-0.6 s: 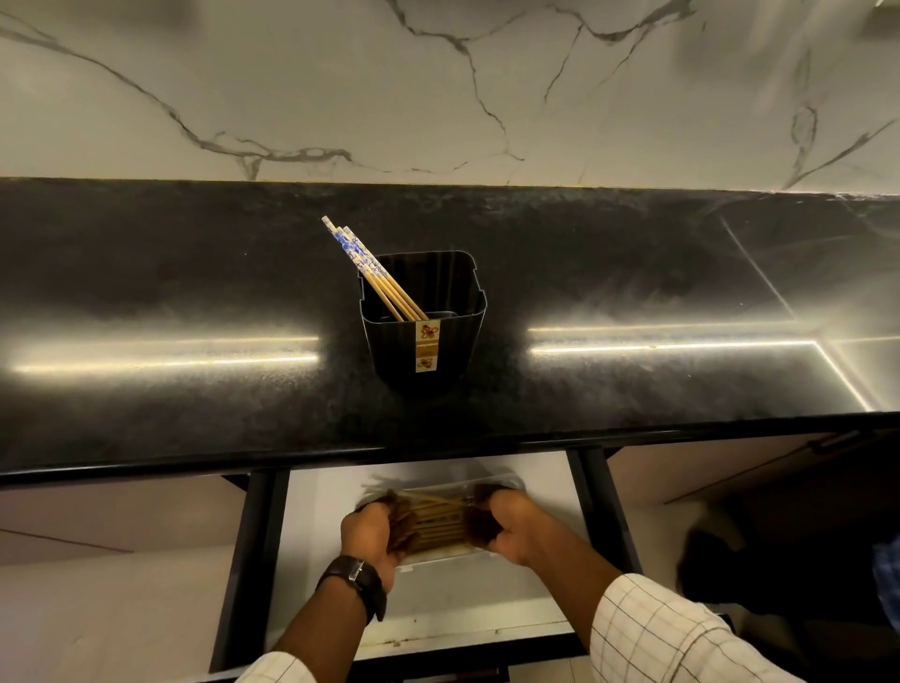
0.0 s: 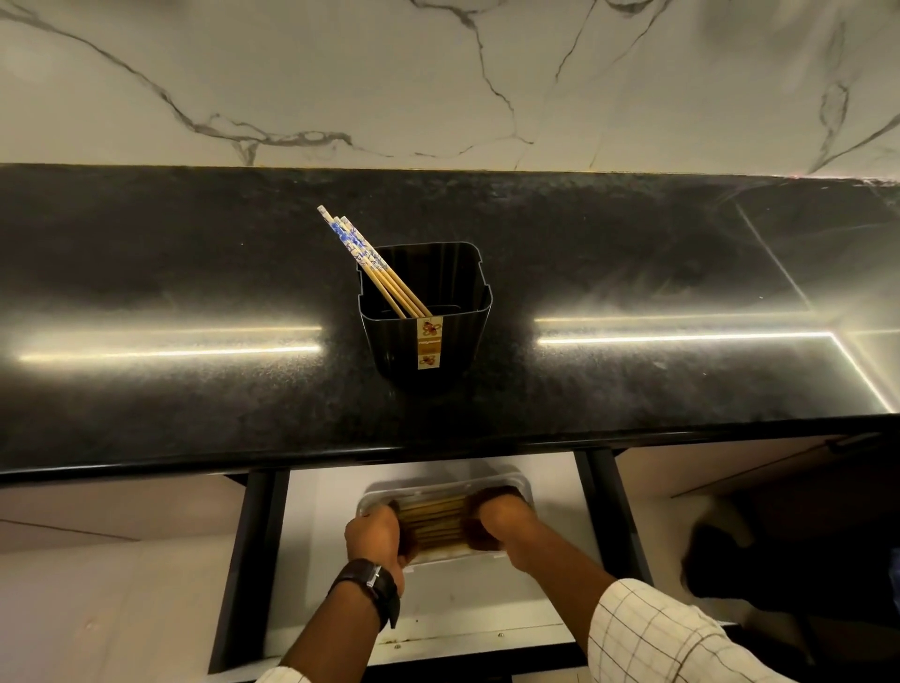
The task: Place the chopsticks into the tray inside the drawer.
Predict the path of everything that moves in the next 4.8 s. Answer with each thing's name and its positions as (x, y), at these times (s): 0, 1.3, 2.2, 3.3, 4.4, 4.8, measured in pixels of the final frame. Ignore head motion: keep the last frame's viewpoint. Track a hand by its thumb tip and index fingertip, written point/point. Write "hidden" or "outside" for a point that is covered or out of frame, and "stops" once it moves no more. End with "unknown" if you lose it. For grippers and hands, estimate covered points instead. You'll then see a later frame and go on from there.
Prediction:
bunch of wooden chopsticks with blue-patterned ends: (382, 276) (387, 277) (392, 262) (476, 398) (439, 522) (443, 525)
left hand: (389, 516)/(393, 510) (317, 258)/(319, 322) (366, 307)/(353, 303) (418, 447)/(427, 462) (375, 531)/(385, 525) (380, 545)/(386, 525)
right hand: (479, 493)/(483, 501) (422, 297)/(417, 299) (389, 287)/(391, 281) (515, 394)/(520, 371) (500, 519)/(484, 521) (492, 494)/(483, 515)

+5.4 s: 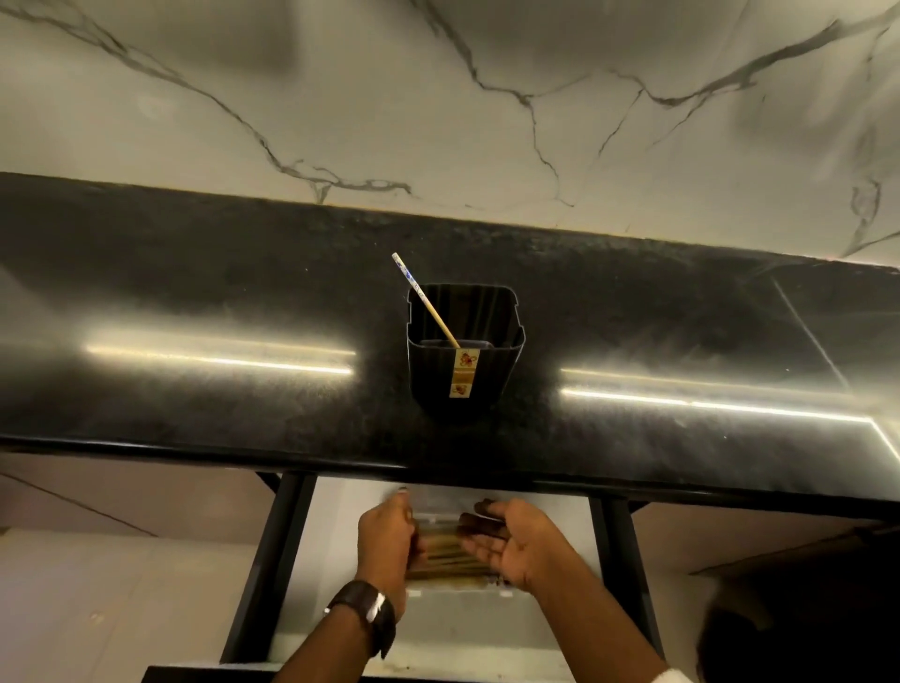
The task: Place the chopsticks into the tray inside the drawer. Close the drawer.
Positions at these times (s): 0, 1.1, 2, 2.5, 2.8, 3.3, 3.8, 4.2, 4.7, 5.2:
single wooden chopstick with blue-patterned end: (432, 310) (425, 283) (452, 549) (443, 553) hidden hidden hidden hidden hidden hidden
white drawer with black frame and handle: (443, 589) (443, 589) (443, 589) (443, 589) (443, 589) (443, 589) (458, 572) (461, 550) (450, 531) (449, 512)
left hand: (403, 490)/(415, 514) (386, 345)/(390, 349) (399, 552)/(398, 550) (395, 548)/(395, 551) (424, 565)/(419, 565) outside/(452, 657) (464, 669)/(440, 636) (463, 625)/(442, 596) outside/(451, 626) (415, 560)/(421, 550)
right hand: (480, 506)/(467, 513) (439, 299)/(437, 302) (469, 552)/(470, 546) (469, 569)/(463, 563) (470, 571)/(476, 543) (500, 568)/(497, 598) outside/(506, 672) (493, 640)/(492, 641) (495, 606)/(484, 599) (489, 565)/(485, 560)

